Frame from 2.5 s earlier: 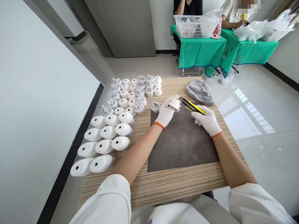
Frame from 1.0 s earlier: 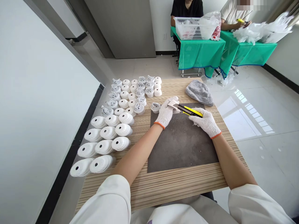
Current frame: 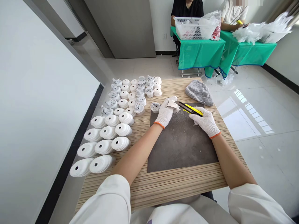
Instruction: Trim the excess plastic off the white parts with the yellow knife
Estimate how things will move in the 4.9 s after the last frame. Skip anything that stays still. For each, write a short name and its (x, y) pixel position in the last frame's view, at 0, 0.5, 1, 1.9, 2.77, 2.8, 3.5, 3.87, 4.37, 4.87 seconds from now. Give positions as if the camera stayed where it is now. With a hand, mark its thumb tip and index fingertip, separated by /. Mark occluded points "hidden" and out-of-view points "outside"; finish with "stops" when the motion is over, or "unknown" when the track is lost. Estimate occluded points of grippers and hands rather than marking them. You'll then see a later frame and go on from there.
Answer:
left hand: (178, 101)/(177, 97) (180, 102)/(178, 100) (179, 102)/(178, 97) (178, 102)/(178, 98) (178, 102)/(178, 98) (178, 102)/(178, 99) (180, 103)/(177, 96) (179, 103)/(178, 99) (180, 105)/(177, 97) (182, 109)/(177, 98)

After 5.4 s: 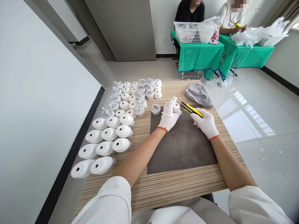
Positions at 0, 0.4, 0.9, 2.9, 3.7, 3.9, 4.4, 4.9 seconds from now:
yellow and black utility knife: (192, 110) (196, 107) (197, 108) (197, 107) (205, 106) (196, 111) stops
round white plastic part: (176, 108) (180, 110) (156, 106) stops
round white plastic part: (156, 110) (156, 110) hidden hidden (177, 106) (178, 110) stops
left hand: (179, 112)/(175, 97) (182, 115)/(178, 102) (164, 114)/(161, 106) (170, 114)/(168, 107) (186, 106)/(183, 102) (184, 112)/(182, 103) (183, 113)/(181, 103) (184, 114)/(182, 106)
right hand: (191, 115)/(192, 111) (195, 112)/(196, 109) (195, 112)/(195, 110) (196, 112)/(195, 108) (203, 111)/(202, 105) (197, 115)/(196, 109) stops

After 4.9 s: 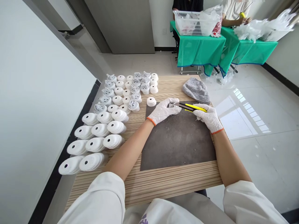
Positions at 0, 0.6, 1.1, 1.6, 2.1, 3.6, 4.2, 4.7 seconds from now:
left hand: (180, 110)/(179, 102) (179, 109)/(178, 100) (177, 109)/(176, 97) (178, 106)/(177, 98) (178, 107)/(177, 100) (177, 108)/(178, 99) (178, 108)/(177, 97) (178, 108)/(177, 95)

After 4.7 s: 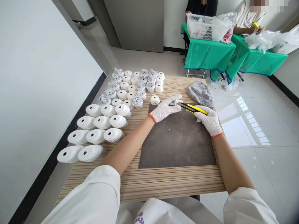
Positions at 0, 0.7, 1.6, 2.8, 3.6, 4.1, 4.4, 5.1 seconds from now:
left hand: (181, 109)/(182, 97) (181, 112)/(182, 98) (181, 110)/(173, 103) (181, 107)/(180, 94) stops
right hand: (194, 113)/(195, 106) (194, 113)/(194, 106) (192, 115)/(192, 110) stops

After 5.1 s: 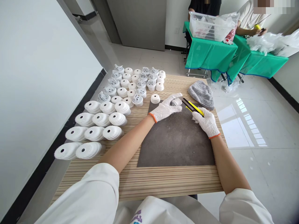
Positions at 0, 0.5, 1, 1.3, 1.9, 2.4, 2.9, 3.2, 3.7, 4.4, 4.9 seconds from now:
left hand: (181, 109)/(181, 95) (180, 102)/(181, 94) (182, 104)/(181, 96) (182, 106)/(181, 95) (182, 107)/(182, 96) (182, 107)/(182, 96) (182, 107)/(182, 96) (182, 107)/(181, 96) (182, 109)/(182, 95) (179, 101)/(179, 96) (175, 94)/(179, 97)

